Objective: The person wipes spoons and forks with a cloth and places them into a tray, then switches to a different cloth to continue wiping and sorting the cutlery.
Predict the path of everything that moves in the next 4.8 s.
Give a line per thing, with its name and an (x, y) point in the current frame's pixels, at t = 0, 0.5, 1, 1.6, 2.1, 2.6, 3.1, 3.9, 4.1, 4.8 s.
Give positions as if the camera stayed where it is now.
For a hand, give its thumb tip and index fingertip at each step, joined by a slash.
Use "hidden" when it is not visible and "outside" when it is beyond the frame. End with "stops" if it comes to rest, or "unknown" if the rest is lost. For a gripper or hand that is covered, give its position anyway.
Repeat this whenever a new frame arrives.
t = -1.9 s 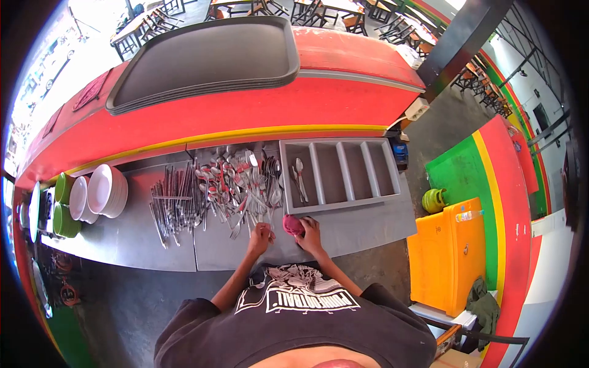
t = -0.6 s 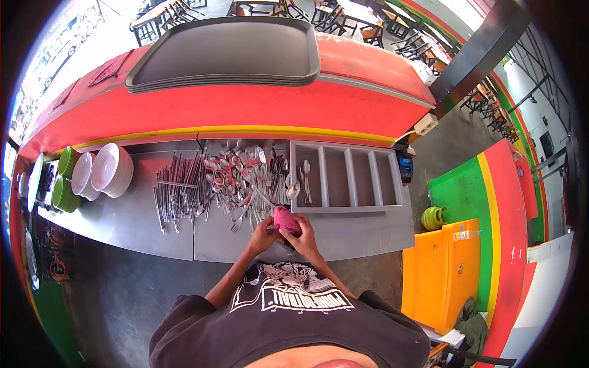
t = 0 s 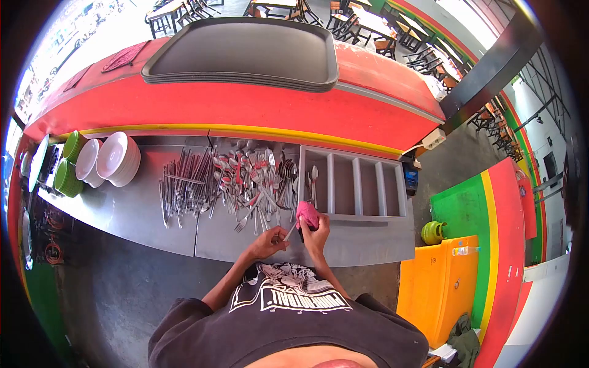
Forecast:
pink cloth with dark backing: (306, 216) (327, 208) (286, 230) (309, 224) (326, 223) (341, 216) (313, 223) (301, 228) (308, 225) (327, 213)
metal spoon: (292, 230) (298, 207) (286, 201) (296, 236) (306, 235) (304, 221) (301, 223) (294, 227) (293, 235) (295, 217)
left hand: (288, 244)/(286, 237) (285, 234)/(283, 226) (278, 228)/(279, 217) (288, 250)/(288, 242) (295, 249)/(297, 243) (285, 239)/(288, 239) (277, 229)/(280, 235) (287, 242)/(285, 245) (288, 245)/(285, 247) (282, 235)/(284, 239)
right hand: (302, 218)/(314, 214) (323, 209)/(333, 210) (285, 238)/(292, 228) (307, 227)/(315, 224) (325, 223)/(332, 224) (340, 216)/(345, 215) (308, 227)/(316, 225) (298, 232)/(307, 228) (305, 228)/(313, 227) (327, 213)/(329, 211)

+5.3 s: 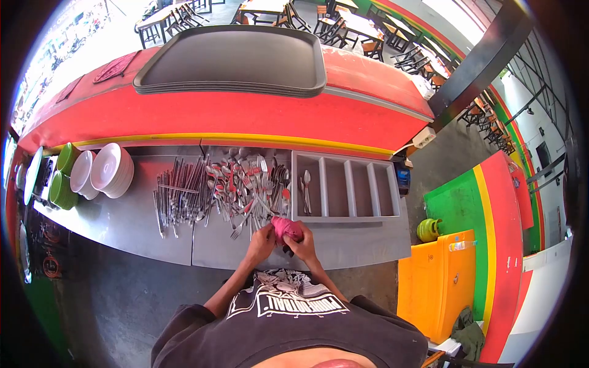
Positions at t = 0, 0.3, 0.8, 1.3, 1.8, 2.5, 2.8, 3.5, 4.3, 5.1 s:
pink cloth with dark backing: (287, 230) (303, 223) (318, 224) (311, 241) (312, 234) (315, 235) (317, 235) (314, 237) (313, 239) (284, 234)
metal spoon: (289, 230) (289, 235) (293, 233) (290, 217) (304, 206) (310, 200) (307, 192) (307, 192) (307, 192) hidden
left hand: (273, 231)/(274, 231) (285, 244)/(285, 247) (276, 245)/(278, 248) (273, 234)/(276, 238) (298, 222)/(299, 225) (309, 213)/(312, 220) (311, 224)/(315, 234) (288, 212)/(287, 213) (286, 224)/(284, 225) (281, 246)/(281, 242)
right hand: (285, 236)/(289, 230) (299, 227)/(305, 223) (317, 225)/(321, 220) (312, 243)/(320, 241) (311, 237)/(321, 235) (313, 238)/(321, 233) (315, 239)/(321, 234) (314, 239)/(320, 237) (312, 241)/(317, 237) (283, 239)/(288, 230)

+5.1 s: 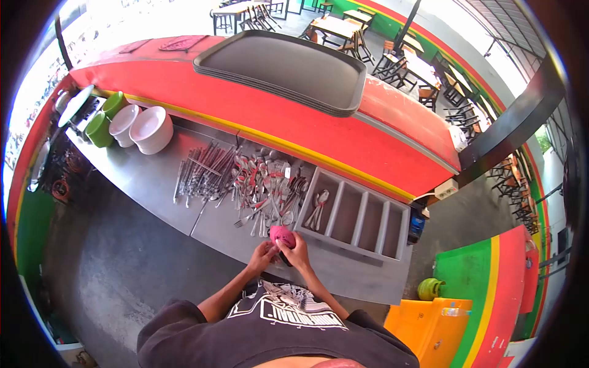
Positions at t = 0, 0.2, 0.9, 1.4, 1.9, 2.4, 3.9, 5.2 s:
pink cloth with dark backing: (282, 236) (288, 246) (329, 272) (353, 276) (387, 276) (352, 286) (350, 283) (383, 280)
metal spoon: (285, 224) (273, 236) (327, 258) (336, 288) (346, 275) (350, 264) (347, 256) (352, 266)
left hand: (275, 247)/(276, 244) (270, 250)/(272, 250) (314, 283)/(316, 280) (330, 300)/(331, 296) (337, 294)/(339, 292) (337, 287)/(338, 284) (332, 282)/(334, 280) (336, 283)/(332, 292)
right hand: (278, 240)/(286, 234) (285, 253)/(291, 238) (322, 277)/(329, 265) (348, 276)/(356, 269) (385, 275)/(389, 268) (346, 291)/(352, 279) (345, 289)/(350, 275) (379, 282)/(389, 276)

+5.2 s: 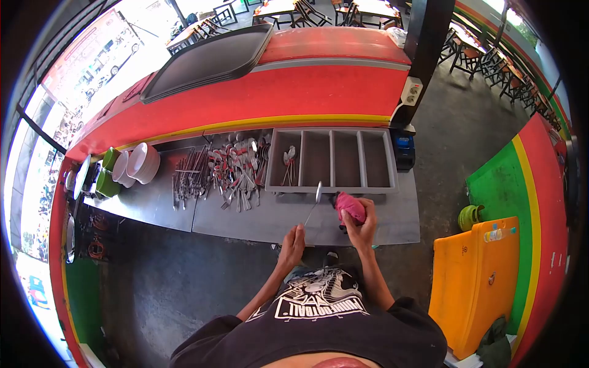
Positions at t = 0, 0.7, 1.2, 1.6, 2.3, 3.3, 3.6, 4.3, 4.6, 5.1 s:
pink cloth with dark backing: (350, 208) (326, 220) (339, 207) (341, 198) (326, 211) (339, 205) (323, 208) (321, 204) (313, 196) (259, 191)
metal spoon: (314, 203) (321, 224) (316, 228) (308, 213) (324, 191) (285, 208) (270, 204) (283, 170) (290, 165) (290, 165)
left hand: (301, 226)/(303, 238) (313, 247)/(316, 250) (308, 244)/(311, 248) (301, 238)/(303, 243) (311, 226)/(311, 231) (277, 230)/(287, 235) (263, 223)/(270, 228) (272, 191)/(273, 192) (282, 181)/(277, 173) (254, 188)/(259, 177)
right hand: (344, 211)/(356, 202) (320, 225)/(328, 211) (335, 208)/(344, 199) (335, 199)/(345, 191) (320, 215)/(328, 202) (333, 204)/(343, 200) (319, 208)/(327, 204) (317, 204)/(327, 201) (308, 196)/(319, 193) (261, 184)/(268, 181)

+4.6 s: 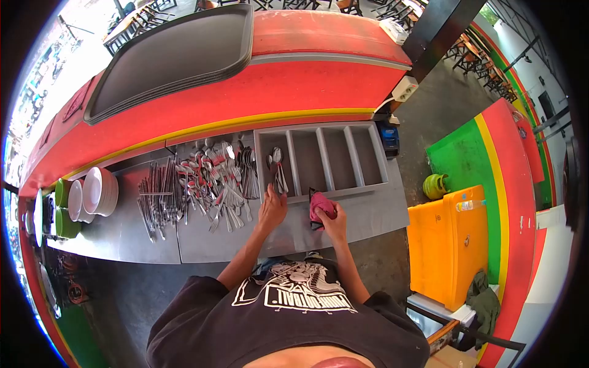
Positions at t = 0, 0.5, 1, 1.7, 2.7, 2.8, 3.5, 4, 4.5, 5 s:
pink cloth with dark backing: (321, 207) (270, 216) (207, 231) (145, 290) (67, 238) (63, 231) (55, 204) (44, 181) (37, 111) (55, 122)
left hand: (281, 193)/(271, 184) (261, 214)/(261, 199) (199, 242)/(195, 234) (133, 298)/(129, 294) (56, 243)/(55, 240) (53, 235)/(51, 232) (39, 202)/(37, 196) (25, 179)/(22, 171) unknown
right hand: (318, 209)/(325, 203) (268, 208)/(272, 201) (208, 218)/(213, 221) unknown

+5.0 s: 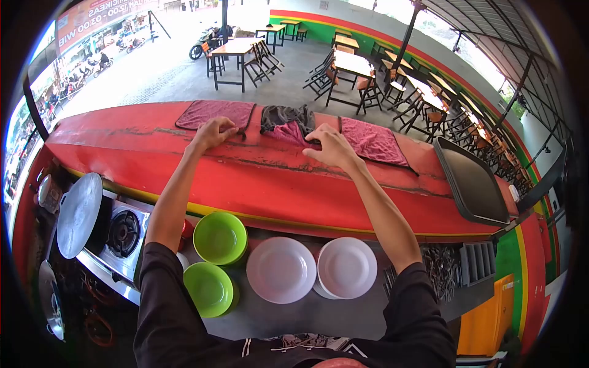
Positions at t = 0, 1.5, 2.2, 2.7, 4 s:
dark grey and pink cloth: (215, 114) (332, 305) (409, 343) (444, 344) (473, 295)
left hand: (234, 132)/(231, 125) (344, 297)/(343, 295) (402, 330)/(397, 320) (449, 336)/(445, 327) (476, 295)/(469, 302)
right hand: (308, 153)/(310, 138) (331, 316)/(328, 312) (417, 346)/(422, 336) (451, 345)/(454, 338) (483, 299)/(483, 288)

